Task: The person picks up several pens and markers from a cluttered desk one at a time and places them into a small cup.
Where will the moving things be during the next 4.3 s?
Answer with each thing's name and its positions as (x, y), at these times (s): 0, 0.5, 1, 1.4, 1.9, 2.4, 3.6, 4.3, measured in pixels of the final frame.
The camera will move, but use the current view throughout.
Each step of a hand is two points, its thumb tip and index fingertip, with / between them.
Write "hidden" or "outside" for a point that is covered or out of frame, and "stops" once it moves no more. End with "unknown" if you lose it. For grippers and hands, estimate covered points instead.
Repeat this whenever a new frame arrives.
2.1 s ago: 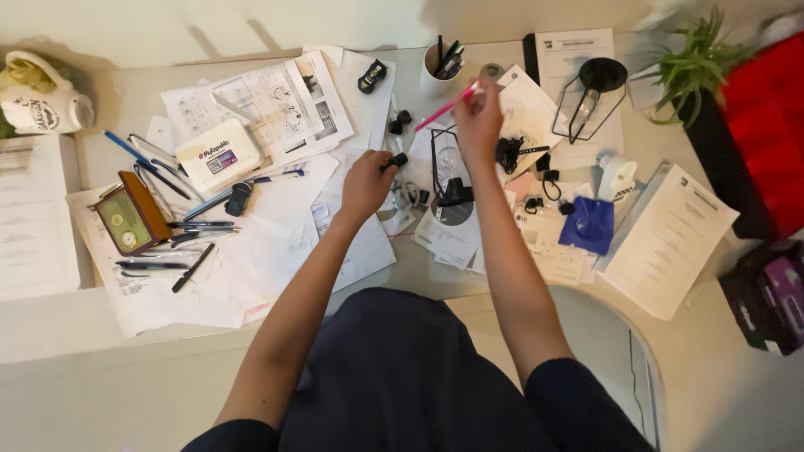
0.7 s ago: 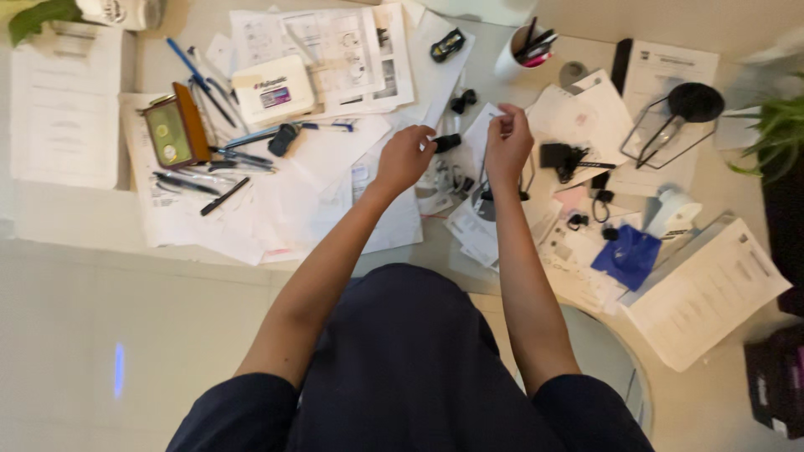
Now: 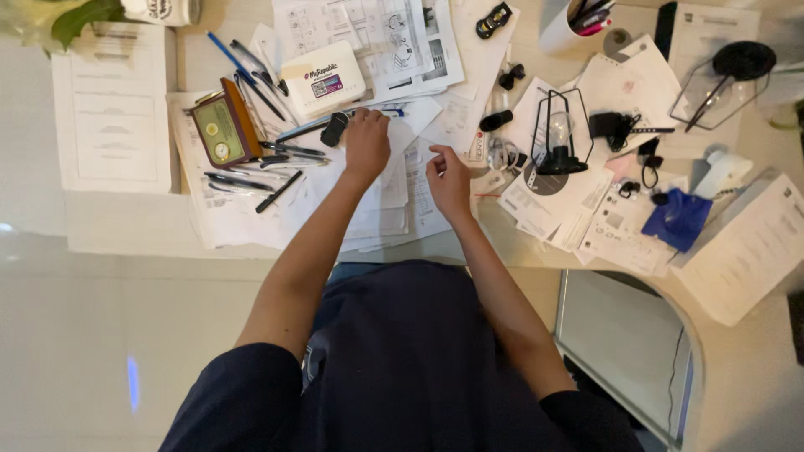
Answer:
clear pen with blue cap: (379, 112) (385, 118) (466, 138) (541, 101) outside outside hidden hidden
left hand: (380, 133)/(388, 122) (388, 124)/(388, 125) (469, 145)/(468, 137) (540, 111)/(537, 101) outside outside (494, 142)/(494, 131) (383, 183)/(383, 175)
right hand: (429, 164)/(431, 150) (440, 171)/(443, 157) (477, 142)/(489, 131) (547, 101)/(554, 91) outside outside (503, 144)/(505, 136) (399, 186)/(400, 179)

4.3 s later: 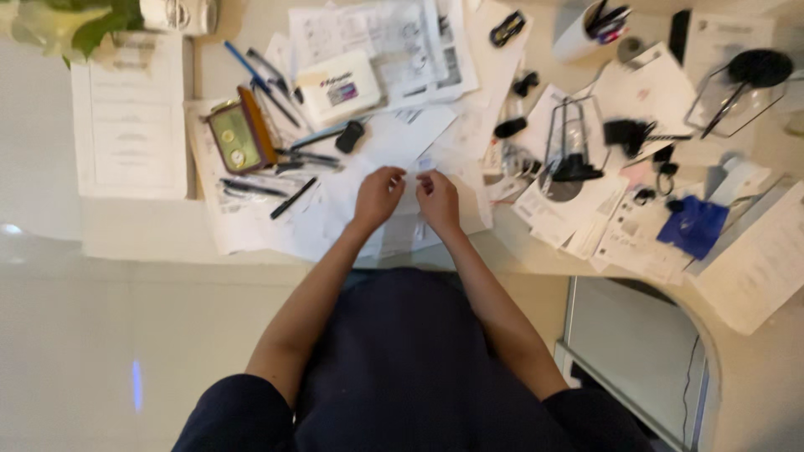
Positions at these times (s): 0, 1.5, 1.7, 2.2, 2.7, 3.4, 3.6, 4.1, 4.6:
black marker: (293, 197) (381, 171) (405, 167) (488, 156) (581, 80) (626, 19) outside outside (624, 3)
left hand: (403, 182)/(403, 174) (378, 159)/(377, 145) (400, 154)/(399, 141) (498, 147)/(503, 133) (563, 100)/(561, 89) (647, 24)/(656, 2) (654, 10)/outside (605, 28)/(599, 11) (593, 33)/(590, 18)
right hand: (418, 185)/(419, 178) (383, 183)/(386, 174) (408, 184)/(412, 173) (486, 162)/(491, 159) (595, 81)/(628, 63) (613, 31)/(629, 3) outside outside outside

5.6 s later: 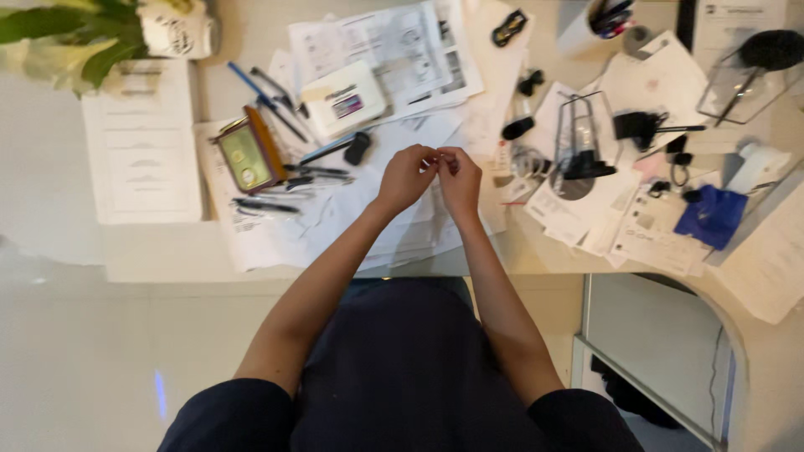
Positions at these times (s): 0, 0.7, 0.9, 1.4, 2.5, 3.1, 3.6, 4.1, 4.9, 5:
white pen with dark clip: (310, 181) (310, 181) (310, 181) (326, 190) (474, 132) (574, 79) (626, 10) (606, 24) hidden hidden
left hand: (436, 166)/(437, 158) (298, 173)/(297, 163) (296, 175)/(295, 165) (294, 177)/(295, 167) (469, 143)/(467, 139) (543, 90)/(543, 82) (529, 78)/(526, 76) (523, 87)/(519, 81) (393, 183)/(394, 175) (366, 190)/(366, 182)
right hand: (442, 159)/(441, 151) (338, 205)/(331, 187) (336, 202)/(324, 181) (340, 205)/(336, 189) (473, 152)/(475, 136) (598, 72)/(600, 68) (639, 5)/(648, 1) (617, 30)/(621, 19) (400, 183)/(395, 174) (376, 192)/(371, 182)

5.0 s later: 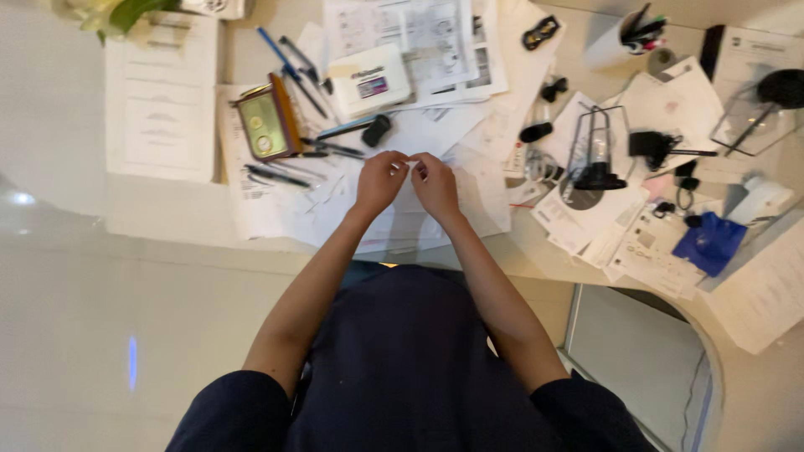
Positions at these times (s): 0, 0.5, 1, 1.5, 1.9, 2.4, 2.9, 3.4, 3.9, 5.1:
white pen with green tip: (295, 167) (317, 165) (340, 163) (363, 162) (444, 123) (577, 103) (725, 6) (692, 19) (692, 13) hidden
black pen: (333, 147) (333, 147) (333, 147) (333, 147) (333, 147) (333, 147) (333, 147) (333, 147) (333, 147) (358, 152)
left hand: (405, 168)/(406, 160) (317, 170)/(317, 161) (290, 169)/(289, 163) (323, 160)/(323, 154) (443, 134)/(446, 128) (562, 121)/(557, 112) (612, 77)/(619, 38) (582, 87)/(585, 51) (543, 125)/(543, 108) (334, 167)/(332, 157)
right hand: (415, 171)/(411, 160) (331, 190)/(327, 174) (334, 190)/(335, 185) (390, 177)/(395, 176) (466, 159)/(463, 161) (597, 116)/(586, 110) (746, 13)/(747, 12) (700, 15)/(705, 10) (625, 81)/(625, 75) (380, 165)/(372, 155)

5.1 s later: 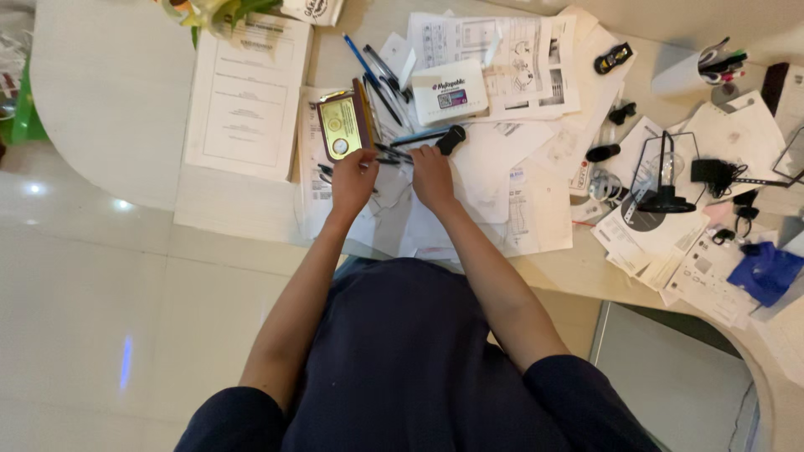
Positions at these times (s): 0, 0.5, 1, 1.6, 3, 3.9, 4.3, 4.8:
black pen: (396, 152) (423, 162) (542, 160) (734, 106) hidden hidden hidden hidden
slim gray pen: (395, 164) (395, 164) (395, 164) (395, 164) (395, 164) (405, 185) (405, 188) (459, 166)
left hand: (377, 163)/(374, 154) (406, 160)/(396, 142) (537, 171)/(538, 154) (644, 143)/(643, 117) (548, 166)/(545, 154) (395, 177)/(395, 167) (389, 175)/(388, 166) (459, 166)/(460, 161)
right hand: (417, 166)/(410, 156) (424, 182)/(427, 172) (541, 172)/(550, 157) (752, 107)/(778, 95) (619, 142)/(629, 131) (412, 194)/(411, 181) (411, 196)/(409, 189) (461, 180)/(461, 170)

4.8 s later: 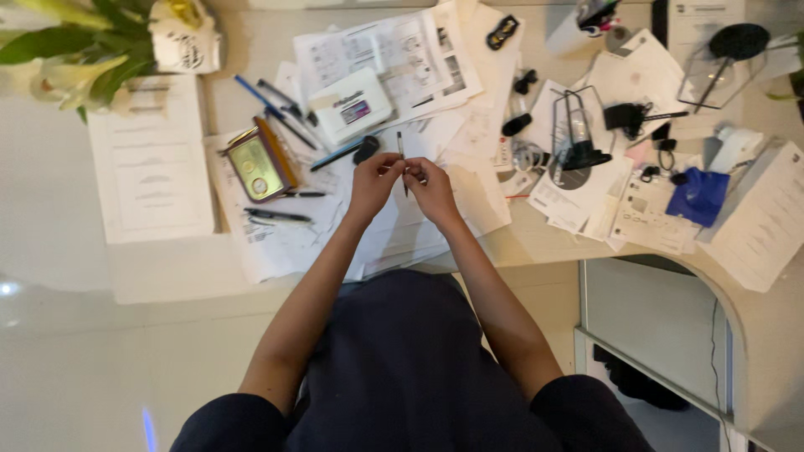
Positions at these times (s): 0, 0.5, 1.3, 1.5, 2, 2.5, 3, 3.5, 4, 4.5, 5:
slim gray pen: (403, 163) (508, 128) (605, 3) (586, 15) hidden hidden hidden hidden hidden hidden hidden
black and white pen: (303, 195) (303, 195) (303, 195) (303, 195) (303, 195) (303, 195) (303, 195) (302, 198) (316, 206) (375, 184) (501, 143)
left hand: (400, 164)/(401, 159) (514, 138)/(513, 132) (528, 107)/(521, 89) (526, 108)/(521, 90) (510, 126)/(505, 111) (425, 188)/(422, 177) (338, 212)/(334, 201) (308, 217)/(304, 208) (320, 214)/(318, 208) (376, 187)/(374, 183) (492, 163)/(490, 154)
right hand: (407, 177)/(404, 167) (528, 123)/(534, 111) outside (607, 7)/outside (598, 50)/(602, 39) (440, 169)/(437, 160) (347, 213)/(341, 202) (324, 206)/(318, 198) (342, 210)/(344, 210) (395, 202)/(389, 202) (499, 146)/(511, 119)

